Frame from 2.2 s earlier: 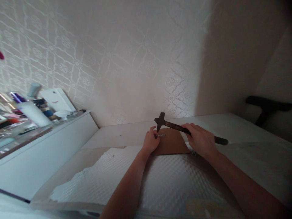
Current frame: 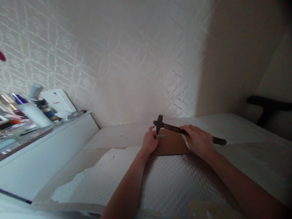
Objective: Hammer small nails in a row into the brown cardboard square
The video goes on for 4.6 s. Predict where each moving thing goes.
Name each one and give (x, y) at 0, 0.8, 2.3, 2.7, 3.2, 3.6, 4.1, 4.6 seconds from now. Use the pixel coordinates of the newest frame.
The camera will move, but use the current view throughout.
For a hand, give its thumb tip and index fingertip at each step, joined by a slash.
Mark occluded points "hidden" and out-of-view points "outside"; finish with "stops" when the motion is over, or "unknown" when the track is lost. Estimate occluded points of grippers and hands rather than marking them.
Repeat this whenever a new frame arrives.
dark hammer: (183, 132) (194, 129) (194, 130) (194, 130) (194, 130) (191, 132) stops
left hand: (156, 138)/(155, 128) (162, 139)/(160, 127) (163, 137)/(161, 126) (163, 137)/(161, 126) (163, 137)/(161, 126) (161, 138)/(160, 126) stops
right hand: (188, 134)/(180, 130) (195, 131)/(188, 126) (194, 132)/(188, 129) (194, 132)/(189, 129) (194, 132)/(189, 129) (193, 133)/(187, 130) (192, 133)/(187, 130) (191, 134)/(184, 130)

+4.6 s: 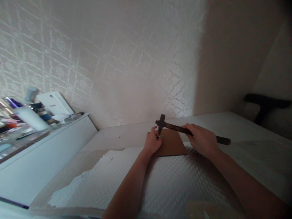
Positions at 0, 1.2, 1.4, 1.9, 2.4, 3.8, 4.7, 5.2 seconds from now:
dark hammer: (187, 131) (196, 131) (199, 133) (199, 135) (203, 139) stops
left hand: (158, 138)/(158, 128) (160, 138)/(156, 127) (159, 137)/(157, 128) (150, 132)/(151, 128) (129, 131)/(130, 128) (134, 127)/(134, 127) (163, 135)/(165, 134) (163, 135)/(166, 134)
right hand: (189, 134)/(182, 130) (196, 133)/(193, 130) (198, 135)/(195, 131) (197, 136)/(196, 132) (185, 136)/(183, 130) (171, 142)/(168, 139) stops

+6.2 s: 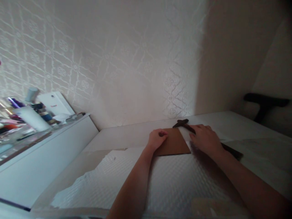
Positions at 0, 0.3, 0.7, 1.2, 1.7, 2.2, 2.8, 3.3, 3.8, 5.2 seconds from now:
dark hammer: (205, 137) (204, 136) (197, 132) (196, 132) (195, 132) (194, 134) stops
right hand: (190, 134)/(189, 128) (200, 134)/(198, 128) (194, 128)/(189, 123) (190, 133)/(181, 126) (190, 134)/(181, 127) stops

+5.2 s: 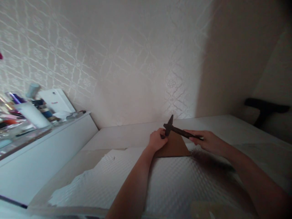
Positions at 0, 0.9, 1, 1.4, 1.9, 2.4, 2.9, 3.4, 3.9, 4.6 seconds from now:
left hand: (165, 139)/(167, 133) (192, 154)/(189, 146) stops

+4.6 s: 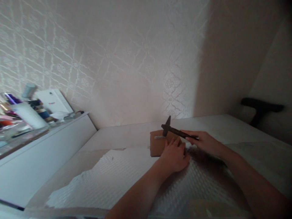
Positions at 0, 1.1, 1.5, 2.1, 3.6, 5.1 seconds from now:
left hand: (189, 154)/(186, 145) (189, 154)/(187, 146) (189, 154)/(187, 146) (189, 154)/(187, 145) (189, 156)/(187, 146) (160, 140)/(160, 130)

